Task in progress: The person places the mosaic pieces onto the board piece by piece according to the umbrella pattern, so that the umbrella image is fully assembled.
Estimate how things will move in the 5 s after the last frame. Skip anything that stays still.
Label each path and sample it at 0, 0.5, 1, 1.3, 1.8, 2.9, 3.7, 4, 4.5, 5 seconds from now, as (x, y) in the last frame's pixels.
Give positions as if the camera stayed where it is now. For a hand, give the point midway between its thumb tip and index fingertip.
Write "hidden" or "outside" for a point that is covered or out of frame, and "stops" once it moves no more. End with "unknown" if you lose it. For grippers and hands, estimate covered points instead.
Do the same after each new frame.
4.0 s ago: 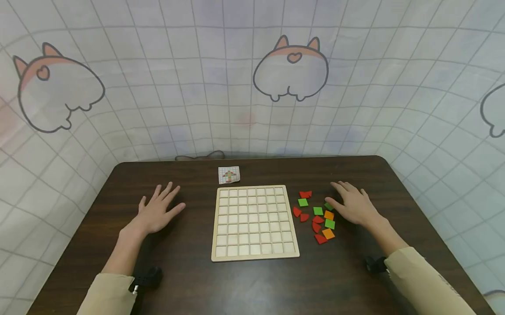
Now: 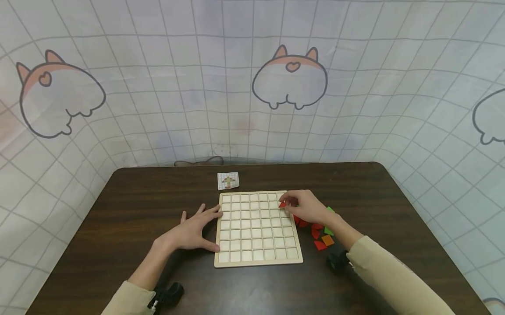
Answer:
red triangle tile: (283, 205) (272, 205) (267, 205) (263, 205) (257, 206) stops
right hand: (281, 203) (271, 204) (265, 205) (262, 204) (256, 204) (254, 205) (268, 204) (278, 203) (292, 207) (294, 213)

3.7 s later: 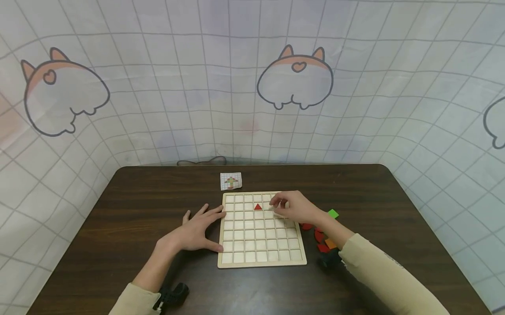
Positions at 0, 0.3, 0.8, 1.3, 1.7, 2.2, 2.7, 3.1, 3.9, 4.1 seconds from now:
red quarter-circle tile: (301, 220) (301, 220) (301, 220) (300, 219) (300, 216) (300, 216) (299, 211) (294, 207) (276, 210) (272, 211)
right hand: (271, 206) (282, 204) (295, 209) (297, 215) (298, 213) (299, 213) (298, 210) (292, 206) (275, 210) (272, 210)

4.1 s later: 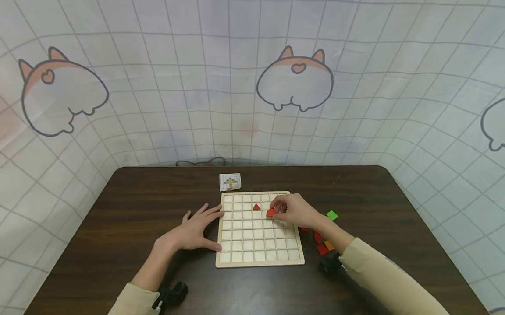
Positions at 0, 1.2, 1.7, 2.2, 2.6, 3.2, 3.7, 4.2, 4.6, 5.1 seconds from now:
red quarter-circle tile: (271, 213) (247, 210) stops
right hand: (271, 212) (248, 208) (248, 209) (251, 209) (268, 208) (298, 207) (305, 206) stops

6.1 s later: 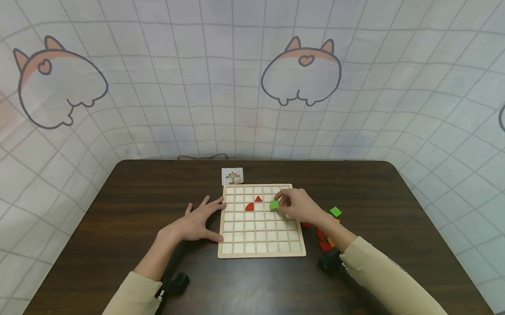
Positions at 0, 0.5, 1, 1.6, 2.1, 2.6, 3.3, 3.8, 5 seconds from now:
green square tile: (275, 205) (265, 206) (261, 205) stops
red quarter-circle tile: (308, 199) (308, 199) (308, 199) (308, 199) (308, 199) (307, 198) (307, 197) (307, 196) (299, 193)
right hand: (275, 203) (266, 206) (262, 204) (260, 205) (262, 205) (280, 206) (305, 195) (305, 195) (296, 194)

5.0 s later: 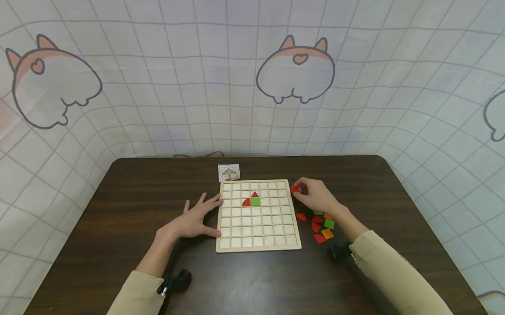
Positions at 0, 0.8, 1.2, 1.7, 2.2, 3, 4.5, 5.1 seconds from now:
red quarter-circle tile: (294, 190) (276, 197) (269, 198) (265, 201) stops
right hand: (291, 190) (274, 197) (267, 198) (264, 200) (264, 201) (285, 205) (300, 210) (298, 205)

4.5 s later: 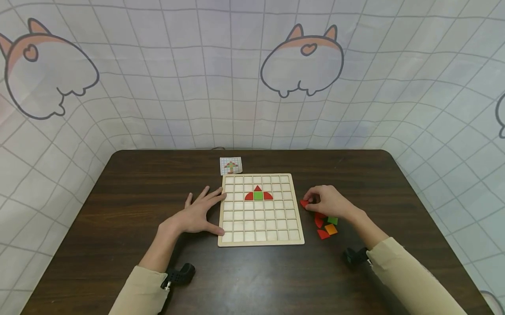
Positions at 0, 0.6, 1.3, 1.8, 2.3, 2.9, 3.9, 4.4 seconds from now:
red quarter-circle tile: (305, 204) (303, 201) (301, 198) (294, 196) (281, 197) (268, 201) (249, 204) (242, 205)
right hand: (302, 203) (301, 198) (301, 197) (293, 195) (281, 195) (267, 199) (250, 202) (244, 202)

